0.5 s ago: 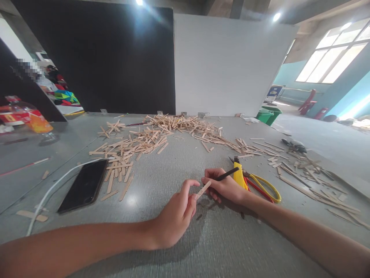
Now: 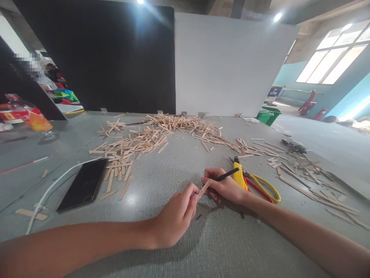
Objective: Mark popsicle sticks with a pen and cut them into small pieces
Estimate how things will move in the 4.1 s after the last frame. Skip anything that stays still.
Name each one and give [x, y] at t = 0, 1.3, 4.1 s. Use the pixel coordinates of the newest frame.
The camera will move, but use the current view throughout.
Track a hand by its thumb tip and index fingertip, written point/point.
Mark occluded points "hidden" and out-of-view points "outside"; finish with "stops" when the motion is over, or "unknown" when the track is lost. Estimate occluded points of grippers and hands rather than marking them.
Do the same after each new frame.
wooden popsicle stick: [203, 190] [202, 191] [138, 161]
left hand: [199, 194]/[198, 205] [197, 194]/[202, 198] [206, 272]/[220, 272]

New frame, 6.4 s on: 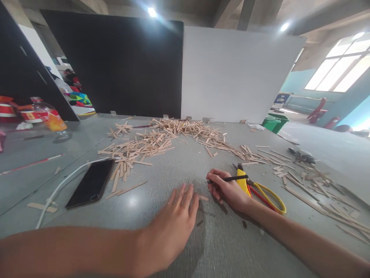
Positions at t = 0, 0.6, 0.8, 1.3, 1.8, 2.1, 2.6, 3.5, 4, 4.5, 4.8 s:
black pen: [230, 178] [231, 182] [229, 188] [225, 190] [224, 189] [224, 188] [224, 189] [225, 188] [233, 222] [230, 208] [233, 216]
left hand: [186, 222]/[197, 198] [202, 220]/[198, 197] [202, 222]/[200, 203] [201, 225]/[200, 208] [202, 222]/[201, 204] [201, 223]/[202, 204] [200, 224]/[202, 205] [195, 228]/[206, 207] [197, 232]/[202, 226] [198, 231]/[201, 228] [201, 232]/[204, 225]
right hand: [206, 174]/[209, 182] [204, 180]/[211, 189] [202, 186]/[211, 192] [198, 192]/[210, 199] [198, 191]/[209, 198] [199, 191]/[210, 198] [200, 192]/[210, 199] [198, 191]/[210, 199] [195, 220]/[194, 220] [196, 208]/[199, 221] [197, 220]/[198, 213]

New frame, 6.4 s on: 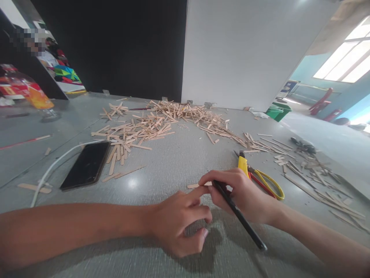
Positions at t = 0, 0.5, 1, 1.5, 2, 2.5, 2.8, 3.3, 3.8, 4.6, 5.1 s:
black pen: [238, 214] [239, 211] [241, 170] [231, 173] [226, 175] [225, 176] [226, 176] [225, 176] [225, 176] [224, 177] [233, 167]
left hand: [202, 233]/[207, 226] [205, 234]/[209, 224] [208, 227]/[207, 208] [204, 219]/[201, 201] [199, 218]/[201, 199] stops
right hand: [210, 189]/[202, 192] [205, 193]/[206, 194] [213, 162]/[212, 176] [201, 177]/[211, 182] [200, 175]/[211, 185] [200, 176]/[211, 185] [201, 176]/[211, 185] [201, 176]/[211, 185] [201, 177]/[212, 186] [201, 178]/[212, 187] [206, 168]/[216, 178]

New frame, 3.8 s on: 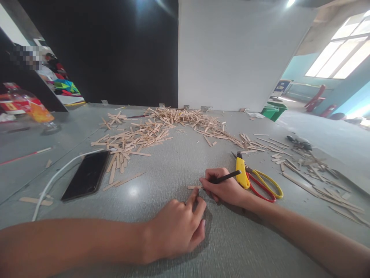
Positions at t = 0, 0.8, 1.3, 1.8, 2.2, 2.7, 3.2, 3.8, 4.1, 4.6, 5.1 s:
black pen: [223, 178] [222, 179] [229, 169] [223, 177] [224, 177] [233, 161] [225, 176] [224, 177] [224, 177] [224, 176] [220, 196]
wooden popsicle stick: [201, 187] [200, 187] [201, 186] [200, 186] [200, 186] [201, 186] [200, 187] [200, 187] [200, 187] [200, 187] [190, 180]
right hand: [199, 181]/[210, 189] [199, 181]/[210, 190] [203, 172]/[214, 180] [200, 180]/[212, 187] [199, 180]/[211, 187] [214, 157]/[220, 165] [200, 179]/[212, 186] [201, 179]/[211, 188] [201, 180]/[212, 188] [201, 177]/[212, 187] [202, 176]/[199, 177]

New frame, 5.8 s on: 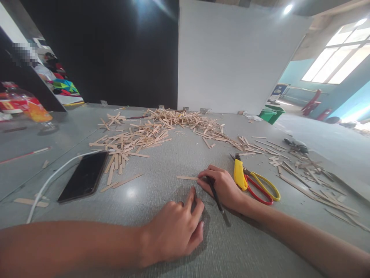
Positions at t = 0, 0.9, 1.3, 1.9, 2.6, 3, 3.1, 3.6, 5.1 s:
black pen: [218, 201] [226, 182] [237, 175] [235, 176] [233, 179] [223, 189] [221, 187] [221, 185] [222, 184]
wooden popsicle stick: [190, 178] [196, 171] [199, 166] [198, 168] [198, 188] [195, 194] stops
left hand: [198, 224]/[199, 203] [189, 170]/[186, 175] [190, 164]/[190, 167] [192, 166]/[190, 173] [190, 189]/[191, 191] [192, 195]/[193, 198] stops
right hand: [200, 179]/[198, 181] [204, 170]/[203, 175] [211, 160]/[205, 165] [209, 162]/[205, 168] [203, 173]/[211, 179] [195, 190]/[206, 198] stops

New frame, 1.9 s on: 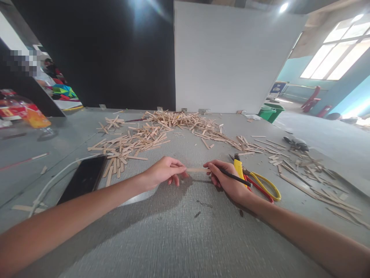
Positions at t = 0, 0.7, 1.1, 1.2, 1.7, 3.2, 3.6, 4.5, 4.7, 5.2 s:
black pen: [234, 177] [231, 180] [221, 191] [220, 189] [219, 187] stops
wooden popsicle stick: [197, 170] [196, 191] [194, 197] stops
left hand: [189, 169]/[188, 175] [189, 192]/[189, 193] [190, 198]/[192, 200] stops
right hand: [207, 164]/[203, 170] [201, 175]/[209, 181] [194, 193]/[205, 201] stops

